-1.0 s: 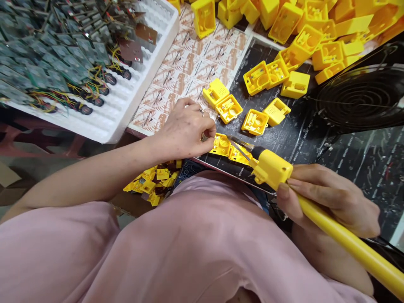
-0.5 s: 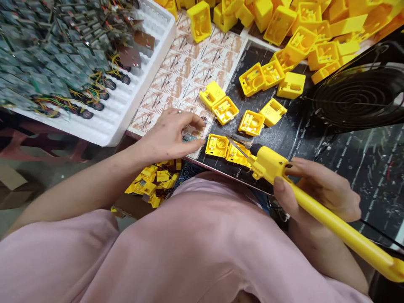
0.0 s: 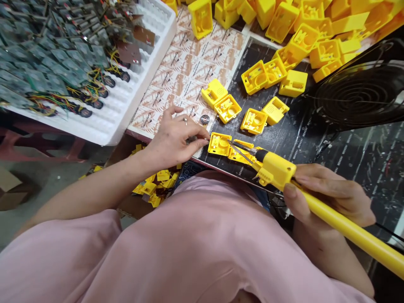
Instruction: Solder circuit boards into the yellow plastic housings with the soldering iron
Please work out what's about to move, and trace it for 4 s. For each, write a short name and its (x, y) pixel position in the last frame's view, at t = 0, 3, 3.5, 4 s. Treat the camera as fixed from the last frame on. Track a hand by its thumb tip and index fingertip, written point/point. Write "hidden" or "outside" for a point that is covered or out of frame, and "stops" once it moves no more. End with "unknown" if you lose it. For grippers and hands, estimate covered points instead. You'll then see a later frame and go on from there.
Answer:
left hand: (205, 138)/(204, 144) (282, 151)/(269, 148) (235, 149)/(234, 148) (227, 146)/(222, 149)

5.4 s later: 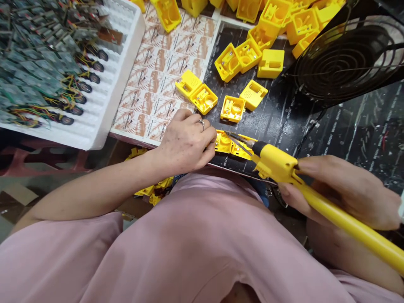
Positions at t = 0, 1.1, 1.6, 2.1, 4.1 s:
yellow soldering iron: (281, 167) (260, 165) hidden hidden hidden
left hand: (211, 138)/(206, 143) (210, 133)/(208, 137) (213, 136)/(210, 139) (114, 26)/(116, 37) (224, 132)/(222, 138)
right hand: (277, 180)/(286, 161) (258, 174)/(268, 185) unknown

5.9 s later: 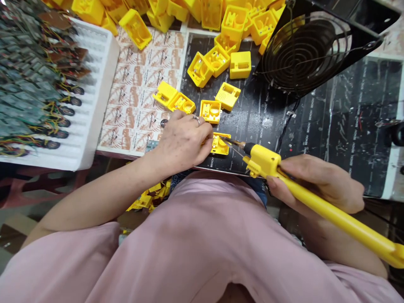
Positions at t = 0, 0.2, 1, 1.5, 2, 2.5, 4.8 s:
right hand: (262, 175)/(273, 171) (253, 174)/(271, 181) (267, 178)/(289, 162) (253, 178)/(271, 183) unknown

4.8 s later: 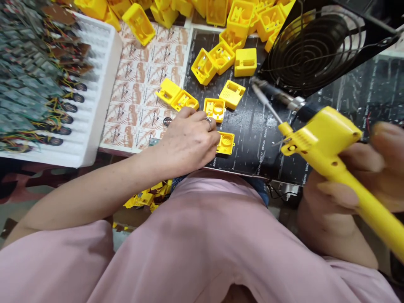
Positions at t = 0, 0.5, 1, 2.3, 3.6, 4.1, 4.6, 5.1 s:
yellow soldering iron: hidden hidden (251, 90) (248, 96) (247, 98) (250, 99) (246, 98) (219, 108)
yellow plastic housing: (214, 109) (214, 109) (224, 123) (224, 125) (223, 124) (224, 126) (225, 126) (213, 135)
yellow plastic housing: (186, 103) (188, 104) (189, 106) (195, 105) (186, 114) (186, 114) (186, 114) (196, 135)
yellow plastic housing: (169, 93) (169, 93) (169, 93) (169, 93) (169, 93) (183, 104) (176, 116) (195, 137)
left hand: (214, 140)/(208, 145) (210, 97)/(212, 96) (196, 113)/(193, 96) (198, 100)/(207, 98) unknown

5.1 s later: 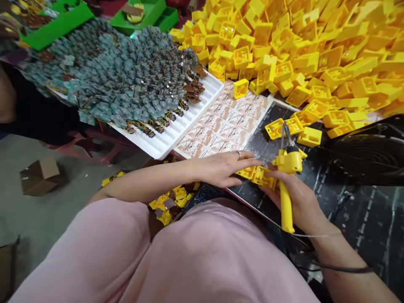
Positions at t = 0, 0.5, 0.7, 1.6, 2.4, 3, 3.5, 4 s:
yellow soldering iron: (287, 164) (313, 177) (311, 170) (372, 209) (294, 208) (279, 205) (281, 206) hidden
yellow plastic housing: (270, 180) (285, 188) stops
yellow plastic housing: (258, 175) (265, 181) stops
small green circuit board: hidden (189, 74) (208, 86) (225, 165) (230, 166) stops
left hand: (240, 171)/(258, 158) (203, 73)/(191, 78) (214, 82)/(208, 82) (232, 156)/(231, 159) (236, 165)/(232, 169) stops
right hand: (263, 187)/(266, 175) (275, 191)/(287, 178) (268, 185)/(282, 171) outside (286, 216)/(305, 205) (271, 214)/(286, 221) (277, 211)/(288, 221) unknown

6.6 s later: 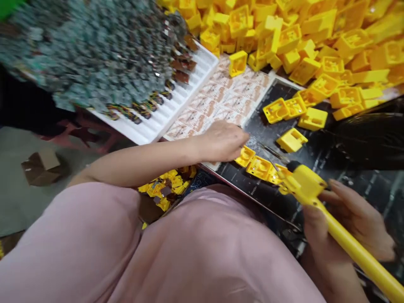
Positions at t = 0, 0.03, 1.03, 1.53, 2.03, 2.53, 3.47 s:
yellow soldering iron: (307, 188) (304, 186) hidden hidden (344, 185) (363, 184) (384, 214)
left hand: (235, 145)/(234, 148) (234, 145)/(233, 147) (235, 147)/(232, 149) (222, 102)/(222, 99) unknown

